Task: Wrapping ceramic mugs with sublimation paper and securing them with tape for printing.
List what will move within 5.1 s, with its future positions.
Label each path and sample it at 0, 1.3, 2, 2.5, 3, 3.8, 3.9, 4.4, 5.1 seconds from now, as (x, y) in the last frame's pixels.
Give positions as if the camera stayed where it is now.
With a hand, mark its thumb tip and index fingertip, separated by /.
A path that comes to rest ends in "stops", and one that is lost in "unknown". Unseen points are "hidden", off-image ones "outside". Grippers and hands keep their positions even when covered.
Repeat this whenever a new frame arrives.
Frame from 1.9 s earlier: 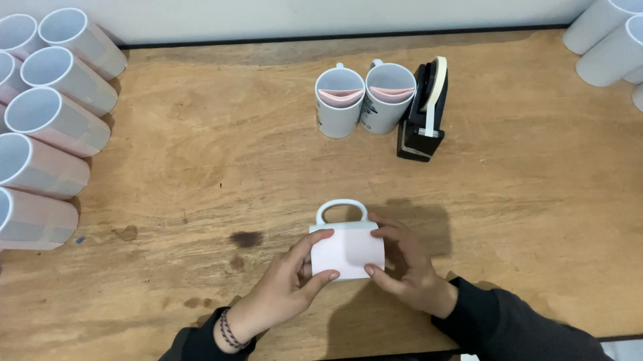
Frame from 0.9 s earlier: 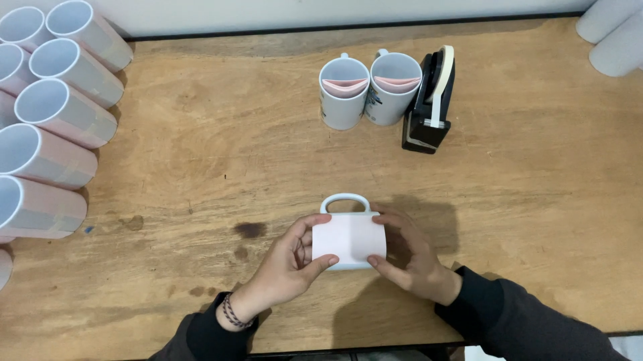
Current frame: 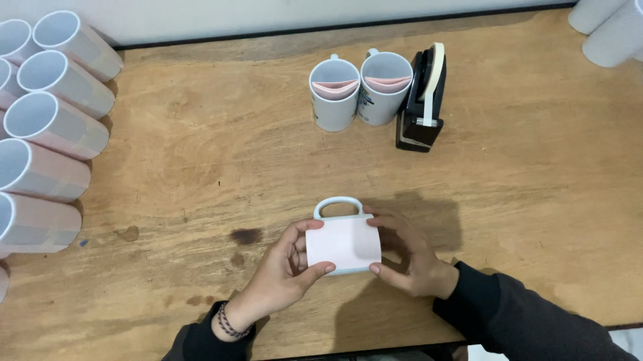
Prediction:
small piece of tape: hidden hidden hidden hidden hidden hidden hidden (423, 136) (425, 149)
left hand: (331, 268)/(325, 228) (335, 268)/(323, 223) (354, 266)/(355, 241) (354, 267)/(354, 242) (349, 271)/(351, 247) (345, 275)/(345, 246) stops
right hand: (370, 265)/(368, 223) (371, 267)/(371, 222) (371, 267)/(372, 222) (395, 246)/(386, 203) (443, 131)/(442, 130) (436, 113)/(437, 115) (438, 111)/(437, 115) (426, 131)/(426, 139) (426, 147)/(425, 157)

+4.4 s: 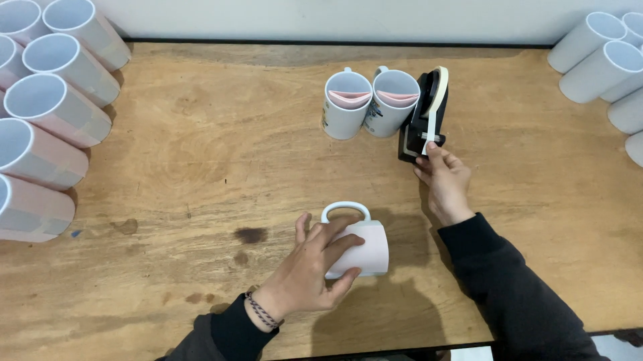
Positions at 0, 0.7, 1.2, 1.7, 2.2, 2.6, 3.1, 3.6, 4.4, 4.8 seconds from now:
white ceramic mug: (354, 247) (355, 247) (353, 247) (354, 246) (353, 247) (354, 247) (357, 246) (359, 243) (355, 243) (364, 235)
small piece of tape: (427, 147) (429, 160) (356, 221) (354, 222) hidden hidden hidden hidden (362, 224) (373, 226)
left hand: (358, 271)/(360, 244) (360, 273)/(362, 245) (359, 274)/(364, 247) (358, 271)/(362, 244) (359, 273)/(363, 244) (359, 271)/(362, 245) (361, 269)/(363, 241) (363, 267)/(365, 241) (344, 270)/(347, 249) (341, 280)/(347, 271)
right hand: (431, 143)/(430, 151) (431, 158)/(429, 167) (362, 219)/(363, 223) (355, 224)/(363, 204) (354, 220)/(347, 220) (376, 261)/(368, 223) (378, 265)/(375, 222) (382, 264)/(378, 216) (384, 266)/(389, 210) (394, 279)/(400, 200)

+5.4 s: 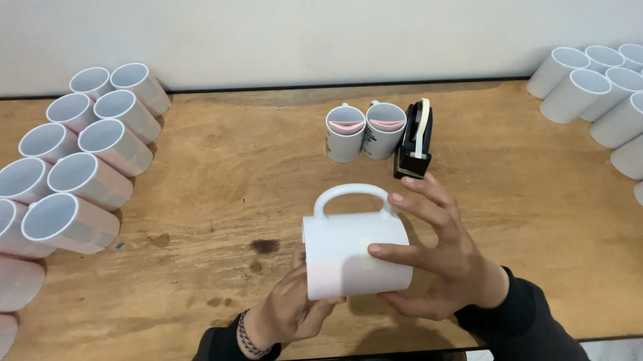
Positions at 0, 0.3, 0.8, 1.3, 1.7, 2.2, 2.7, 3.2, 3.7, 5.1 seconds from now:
white ceramic mug: (356, 252) (352, 244) (341, 227) (342, 235) (343, 236) (347, 234) (338, 228) (335, 227) (334, 228) (325, 224)
pale pink sublimation paper: (359, 276) (353, 265) (341, 233) (341, 242) (343, 243) (347, 243) (338, 231) (335, 226) (335, 227) (325, 225)
small piece of tape: (366, 248) (360, 236) (348, 203) (351, 212) (350, 214) (352, 217) (342, 204) hidden hidden (327, 201)
left hand: (329, 297)/(340, 294) (328, 292)/(333, 282) (326, 261)/(323, 231) (323, 274)/(327, 258) (324, 275)/(325, 249) (329, 271)/(329, 254) (326, 259)/(327, 234) (323, 250)/(324, 224) (324, 251)/(326, 228) (318, 250)/(318, 224)
right hand: (381, 292)/(373, 253) (379, 289)/(370, 273) (373, 261)/(377, 202) (376, 271)/(383, 217) (388, 263)/(383, 218) (384, 267)/(385, 221) (411, 184)/(412, 161) (426, 148)/(424, 153) (422, 148)/(423, 150) (364, 251)/(358, 254)

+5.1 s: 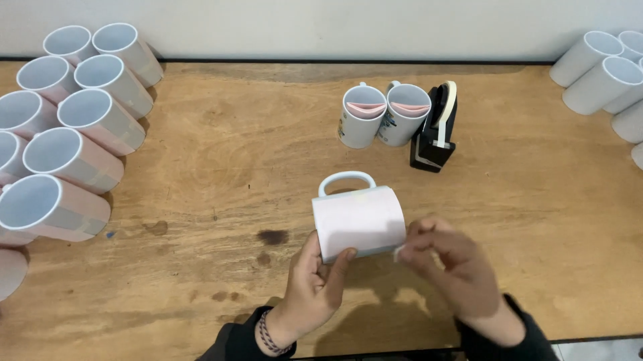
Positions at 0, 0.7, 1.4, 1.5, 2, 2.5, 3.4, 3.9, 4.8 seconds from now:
white ceramic mug: (359, 222) (356, 222) (356, 221) (361, 223) (373, 236) (357, 266) (456, 155) (436, 158) (446, 158)
pale pink sublimation paper: (360, 223) (362, 227) (359, 226) (362, 225) (374, 238) (351, 276) (458, 176) (435, 163) (436, 186)
small piece of tape: (362, 195) (357, 198) hidden hidden hidden hidden hidden (473, 188) hidden
small piece of tape: (399, 254) (373, 254) (365, 254) hidden hidden hidden (412, 180) (387, 172) hidden
left hand: (352, 251)/(351, 221) (354, 260)/(347, 244) (351, 255)/(352, 231) (355, 256)/(353, 226) (356, 266)/(360, 232) (338, 309)/(339, 273) (421, 227)/(422, 183) (428, 234)/(407, 170) (449, 236)/(403, 191)
right hand: (404, 253)/(395, 255) (376, 252)/(375, 255) (368, 256)/(405, 262) (368, 259)/(412, 260) (371, 275)/(429, 215) (394, 185)/(375, 222) (549, 98)/(521, 151) (516, 104)/(497, 151) (547, 118)/(511, 163)

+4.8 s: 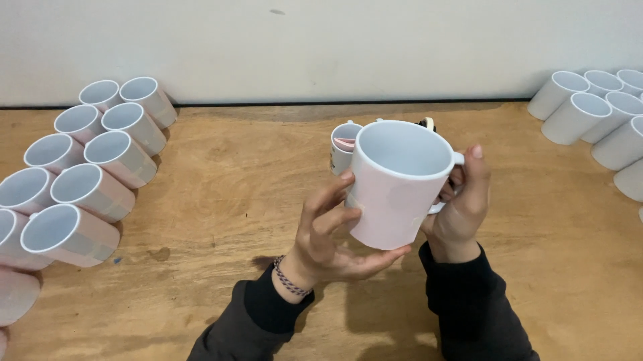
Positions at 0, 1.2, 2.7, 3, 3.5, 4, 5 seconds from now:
white ceramic mug: (398, 185) (399, 188) (368, 169) (374, 172) (373, 173) (374, 174) (297, 149)
pale pink sublimation paper: (392, 209) (392, 214) (364, 190) (368, 195) (368, 197) (370, 199) hidden
left hand: (406, 253)/(352, 210) (408, 252)/(360, 215) (328, 167)/(354, 151) (333, 171)/(355, 149) (335, 171)/(357, 146) (337, 174)/(357, 149) (251, 153)/(277, 141)
right hand: (479, 150)/(459, 189) (459, 177)/(451, 193) (432, 128)/(421, 168) (419, 137)/(426, 169) (419, 136)/(431, 171) (418, 137)/(431, 171) (376, 166)/(341, 175)

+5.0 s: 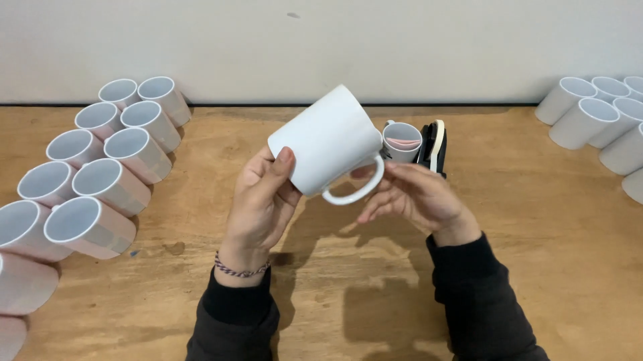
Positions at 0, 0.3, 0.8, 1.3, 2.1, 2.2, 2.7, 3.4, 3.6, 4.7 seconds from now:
white ceramic mug: (325, 140) (324, 153) (348, 186) (376, 261) (371, 268) (372, 270) (374, 272) (377, 270) (377, 272) (382, 268)
pale pink sublimation paper: hidden hidden (399, 135) (442, 240) (378, 259) (379, 258) (379, 264) stops
left hand: (284, 142)/(305, 133) (275, 135)/(303, 134) (313, 153)/(330, 163) (361, 237)/(351, 247) (352, 254)/(355, 252) (355, 255)/(354, 252) (355, 265)/(358, 255) (356, 259)/(365, 254) (355, 254)/(369, 271) (379, 280)/(382, 246)
right hand: (395, 161)/(361, 169) (400, 137)/(396, 137) (408, 131)/(408, 133) (425, 234)/(407, 215) (397, 279)/(401, 251) (397, 283)/(397, 256) (401, 284)/(393, 258) (401, 282)/(393, 253) (401, 287)/(395, 256) (401, 291)/(400, 256)

